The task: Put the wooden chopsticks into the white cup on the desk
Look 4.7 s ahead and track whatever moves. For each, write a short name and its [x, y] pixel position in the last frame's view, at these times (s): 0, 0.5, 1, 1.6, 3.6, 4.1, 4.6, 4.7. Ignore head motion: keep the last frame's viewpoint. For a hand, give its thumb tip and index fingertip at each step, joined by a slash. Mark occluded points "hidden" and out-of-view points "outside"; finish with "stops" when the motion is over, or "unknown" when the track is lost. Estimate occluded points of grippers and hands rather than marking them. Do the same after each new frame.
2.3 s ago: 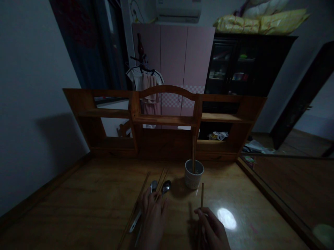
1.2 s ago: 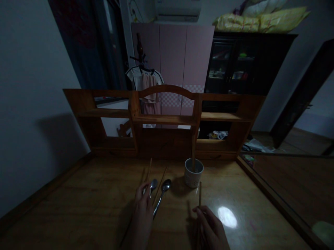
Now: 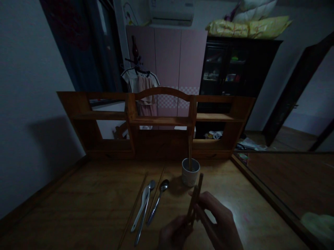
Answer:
wooden chopstick: [197, 203] [196, 214] [196, 212] [199, 207] [204, 207] [204, 210] [226, 149] [227, 146]
wooden chopstick: [191, 207] [191, 216] [193, 213] [196, 205] [200, 206] [202, 210] [225, 148] [226, 145]
left hand: [186, 217]/[191, 218] [186, 218]/[191, 225] [191, 222]/[193, 227] [190, 220]/[194, 223] [202, 233]/[205, 241] unknown
right hand: [196, 207]/[191, 202] [195, 219]/[188, 218] [193, 219]/[188, 216] [196, 212]/[193, 214] [204, 212]/[199, 206] [202, 209]/[200, 216] unknown

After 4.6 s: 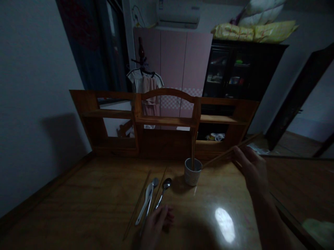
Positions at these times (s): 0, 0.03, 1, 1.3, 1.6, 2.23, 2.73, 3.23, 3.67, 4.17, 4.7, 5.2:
wooden chopstick: [229, 151] [230, 148] [202, 156] stops
wooden chopstick: [228, 149] [229, 146] [201, 155] stops
wooden chopstick: [158, 192] [158, 192] [158, 192] [158, 192] [158, 192] [158, 192] [158, 192] [158, 192] [158, 192] [158, 192] [159, 181] [168, 189]
left hand: [169, 205]/[173, 211] [169, 206]/[173, 212] [176, 212]/[179, 220] [176, 213]/[180, 221] [176, 214]/[179, 222] [175, 214]/[179, 222] [176, 216]/[180, 223] [176, 218]/[176, 220] [161, 208]/[162, 208] [151, 204]/[156, 202] [154, 207]/[153, 208] [173, 221]/[173, 224]

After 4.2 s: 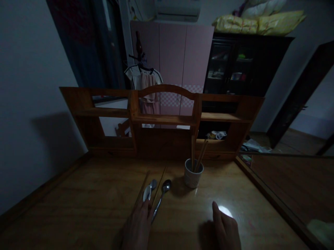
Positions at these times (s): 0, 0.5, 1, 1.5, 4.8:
wooden chopstick: [157, 194] [158, 183] [167, 192] [166, 193] [204, 215]
wooden chopstick: [136, 204] [136, 204] [136, 204] [136, 204] [129, 195]
left hand: [148, 209]/[154, 206] [152, 212]/[150, 214] [171, 229]/[172, 232] [168, 230]/[172, 227] [129, 204]/[129, 206]
right hand: [213, 214]/[210, 222] [212, 208]/[213, 224] [210, 207]/[211, 225] [209, 208]/[212, 226] [204, 215]/[203, 205]

